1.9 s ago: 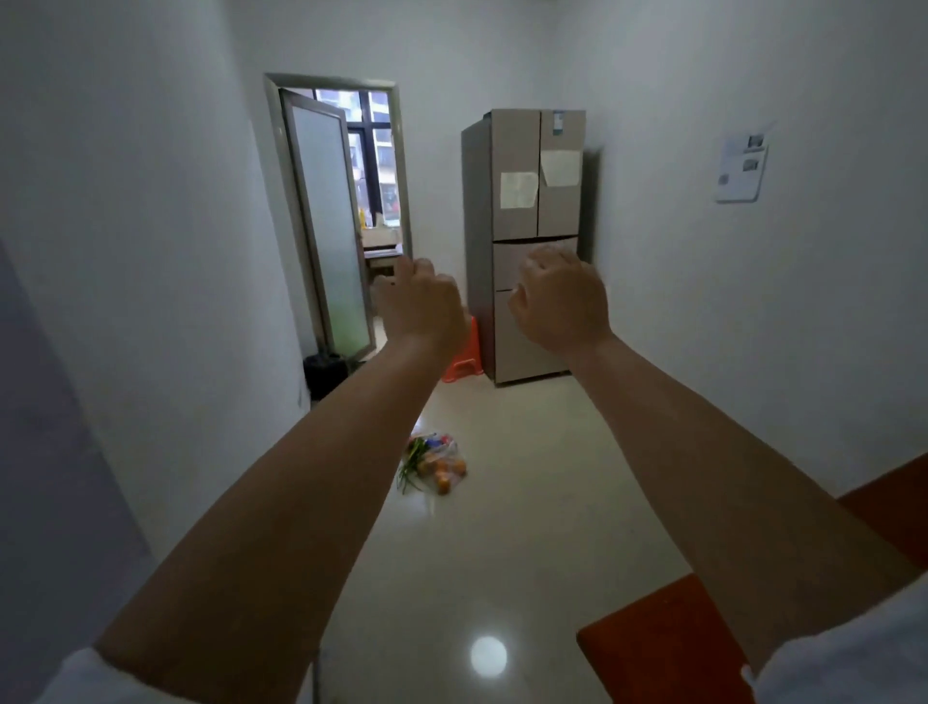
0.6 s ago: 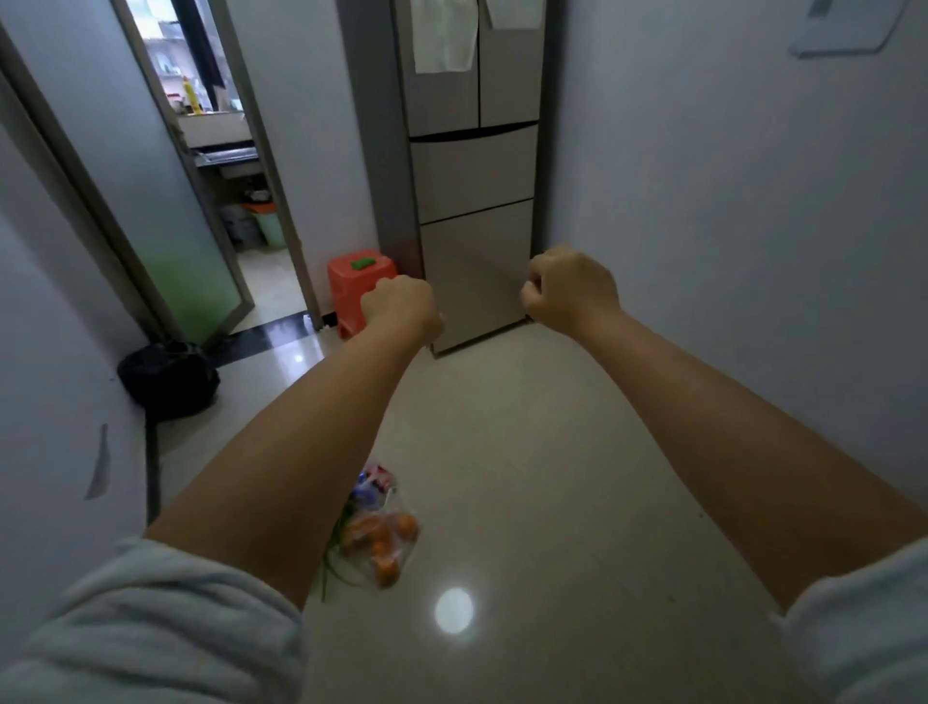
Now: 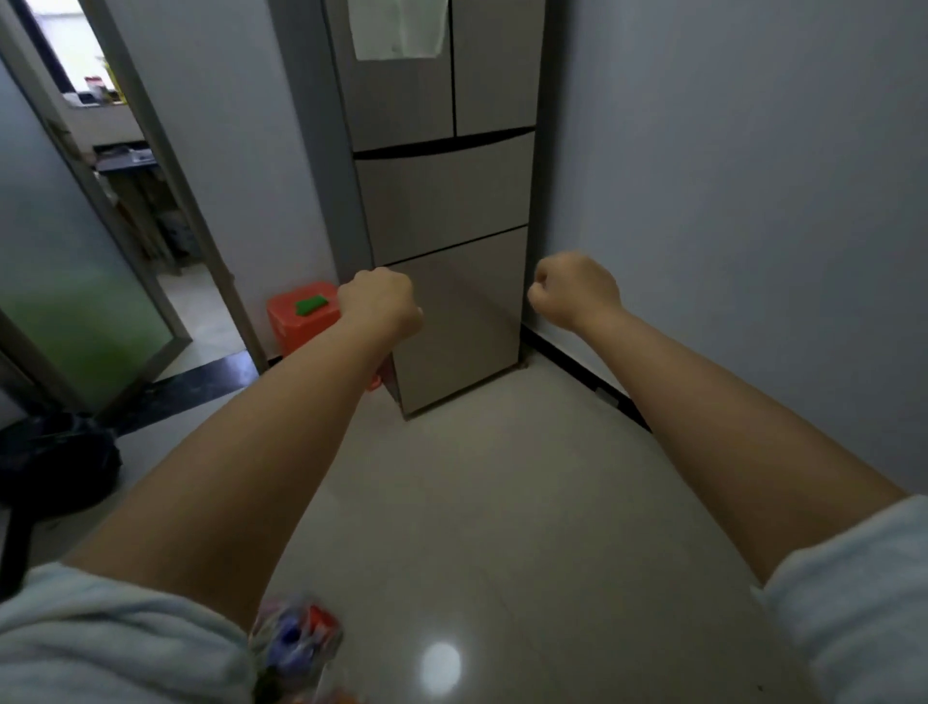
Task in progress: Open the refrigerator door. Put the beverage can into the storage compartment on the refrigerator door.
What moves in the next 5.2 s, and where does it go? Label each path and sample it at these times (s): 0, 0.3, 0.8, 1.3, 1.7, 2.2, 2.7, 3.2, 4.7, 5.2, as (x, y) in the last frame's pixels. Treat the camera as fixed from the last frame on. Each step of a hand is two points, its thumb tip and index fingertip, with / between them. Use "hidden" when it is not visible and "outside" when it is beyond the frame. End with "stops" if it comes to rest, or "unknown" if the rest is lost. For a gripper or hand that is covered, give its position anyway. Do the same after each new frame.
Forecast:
left upper refrigerator door: (394, 75) (394, 75) (394, 75) (394, 75) (383, 69) (389, 56) (416, 48) (400, 39) (333, 67) hidden
right upper refrigerator door: (496, 67) (496, 67) (496, 67) (496, 67) (496, 58) (511, 60) (547, 44) (589, 38) hidden hidden
left hand: (408, 303)/(390, 306) (421, 218)/(416, 223) (456, 155)/(448, 162) (433, 141)/(440, 142) (433, 134)/(433, 132) (437, 141)/(436, 143) (490, 150)/(471, 135) (492, 128)/(476, 120) (285, 236)/(258, 226) (193, 473)/(168, 488)
right hand: (544, 279)/(545, 281) (514, 196)/(517, 202) (508, 134)/(509, 137) (468, 128)/(468, 137) (462, 123)/(470, 128) (483, 127)/(490, 133) (525, 140)/(524, 130) (557, 124)/(554, 109) (314, 212)/(292, 201) (191, 411)/(196, 413)

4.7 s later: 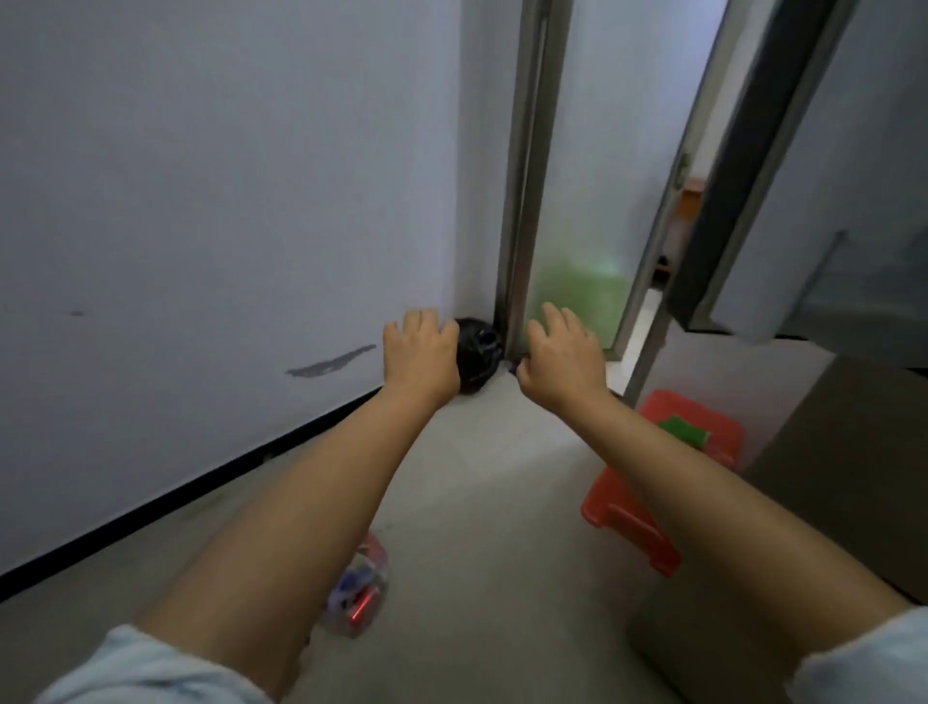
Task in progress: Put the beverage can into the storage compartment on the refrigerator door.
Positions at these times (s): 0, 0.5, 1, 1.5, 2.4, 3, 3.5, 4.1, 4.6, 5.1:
blue Pepsi can: hidden (331, 590) (331, 590) (331, 590) (331, 590) (331, 596) (328, 601) (320, 613) (315, 587) (323, 492)
red Coca-Cola can: (362, 607) (362, 607) (362, 607) (362, 607) (362, 607) (359, 613) (371, 614) (364, 616) (359, 590) (358, 512)
left hand: (442, 356)/(443, 327) (228, 442)/(227, 432) (191, 519)/(196, 517) (276, 591)/(280, 589) (307, 632)/(302, 637) (338, 582)/(337, 568) (332, 601)/(329, 594) (319, 614)/(322, 596) (302, 598)/(317, 576) (317, 498)/(331, 472)
right hand: (526, 359)/(532, 329) (299, 408)/(309, 412) (283, 510)/(290, 513) (324, 609)/(325, 598) (380, 570)/(385, 568) (356, 648)/(346, 627) (369, 635)/(353, 621) (359, 636)/(362, 612) (348, 600)/(363, 574) (339, 512)/(368, 485)

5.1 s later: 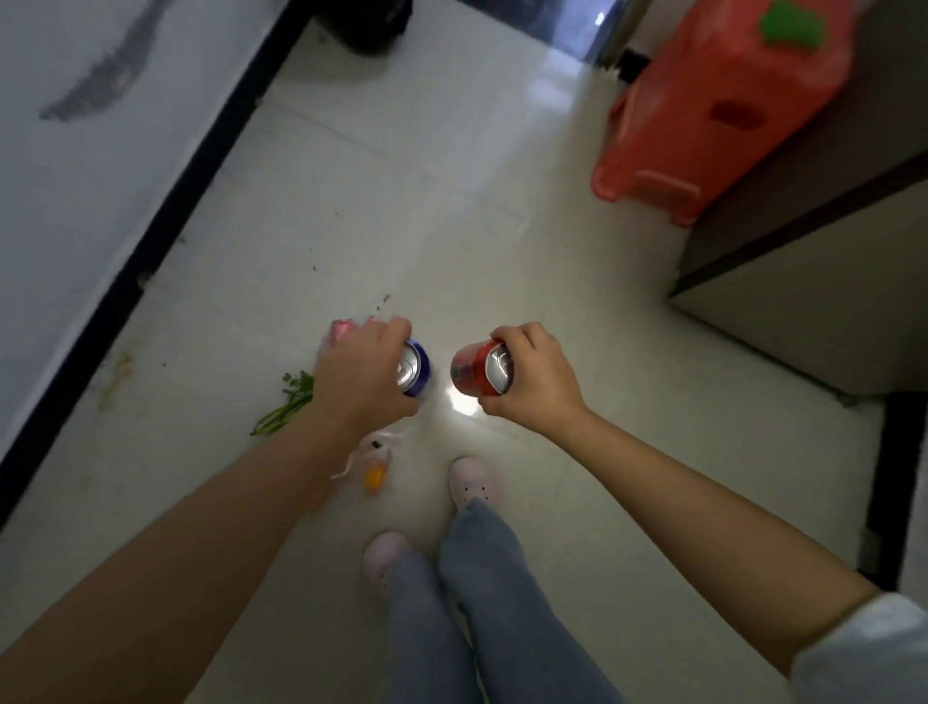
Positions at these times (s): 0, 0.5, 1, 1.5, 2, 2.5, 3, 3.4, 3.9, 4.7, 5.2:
blue Pepsi can: (409, 369) outside hidden hidden hidden hidden hidden hidden hidden hidden hidden
red Coca-Cola can: (481, 369) outside hidden hidden hidden hidden hidden hidden hidden hidden hidden
left hand: (421, 391)/(404, 333) outside unknown
right hand: (479, 398)/(489, 328) outside unknown

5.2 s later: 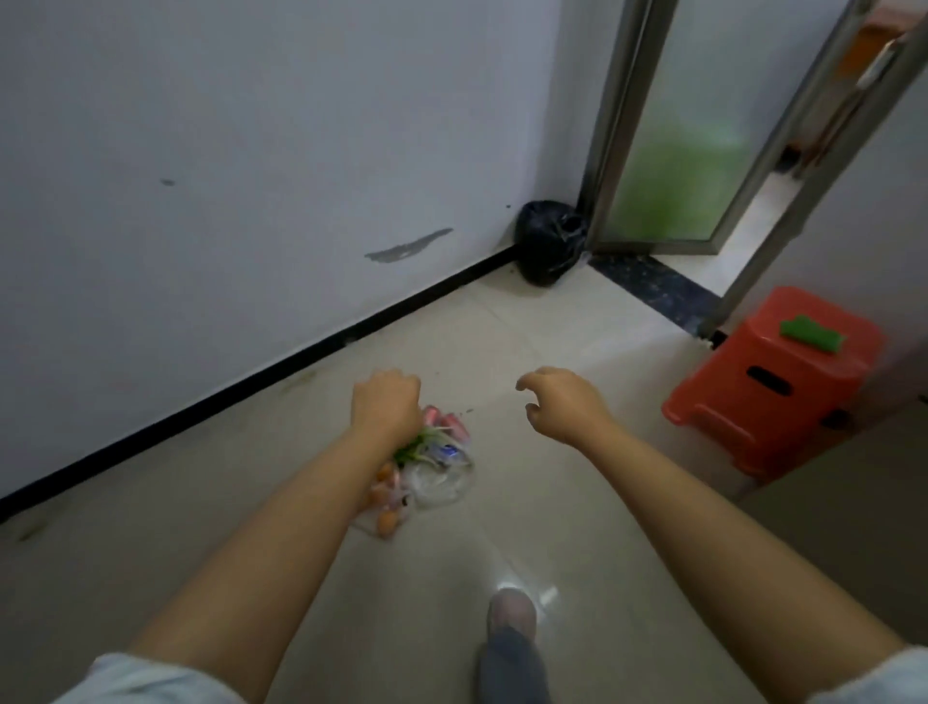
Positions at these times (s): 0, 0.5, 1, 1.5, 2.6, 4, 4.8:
bunch of green onions and herbs: (413, 449) (413, 449) (413, 449) (394, 438) (390, 442) (400, 440) (400, 440)
left hand: (412, 393)/(405, 386) (403, 417)/(399, 416) (415, 452)/(417, 453) (425, 439)/(429, 434) (420, 454)/(427, 451) (450, 456)/(440, 450) (434, 453)/(419, 439)
right hand: (535, 399)/(517, 378) (470, 405)/(465, 402) (471, 488)/(464, 477) (467, 444)/(467, 444) (476, 424)/(474, 420) (453, 438)/(457, 436) (446, 436)/(464, 435)

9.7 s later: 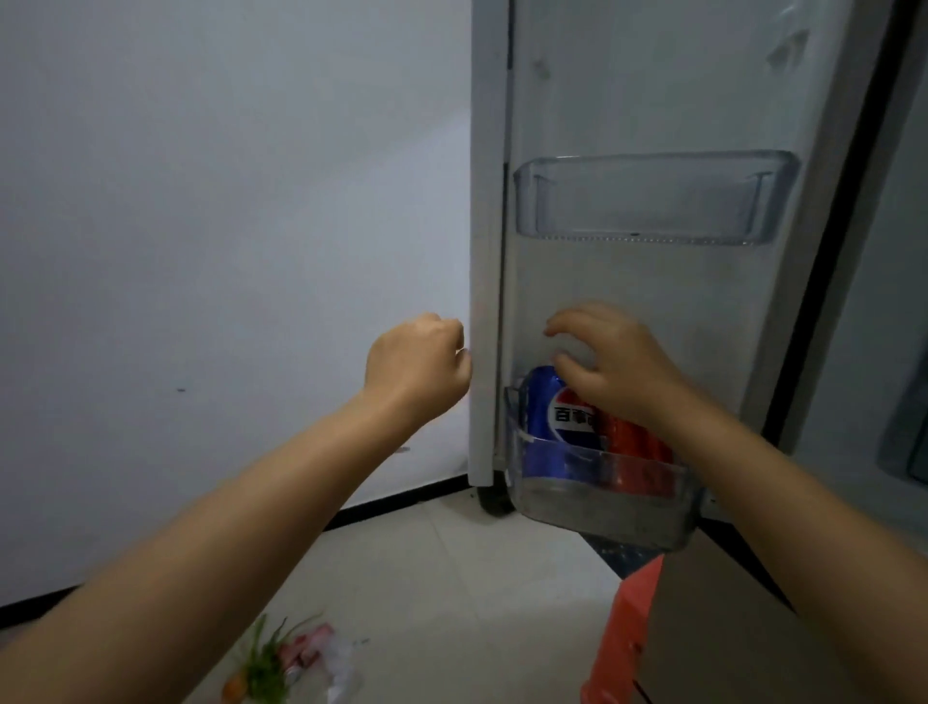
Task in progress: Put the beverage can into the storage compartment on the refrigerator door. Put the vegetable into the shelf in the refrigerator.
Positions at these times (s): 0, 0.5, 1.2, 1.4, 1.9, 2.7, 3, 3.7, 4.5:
red Coca-Cola can: (312, 642) (312, 642) (312, 642) (312, 642) (312, 642) (312, 642) (313, 638) (323, 649) (310, 678)
clear plastic bag: (325, 665) (325, 665) (325, 665) (325, 665) (325, 665) (325, 665) (300, 679) stops
left hand: (458, 338)/(448, 341) (98, 447)/(108, 435) (135, 485)/(138, 485) (149, 510)/(153, 511) (205, 594)/(211, 592) (285, 664)/(288, 660) (272, 657)/(274, 658) (271, 657)/(276, 650) (268, 650)/(267, 651)
right hand: (552, 347)/(546, 326) (211, 397)/(210, 388) (211, 457)/(210, 455) (224, 477)/(224, 477) (270, 582)/(273, 583) (310, 654)/(310, 651) (294, 659)/(291, 644) (323, 673)/(313, 666) (317, 692)/(316, 667)

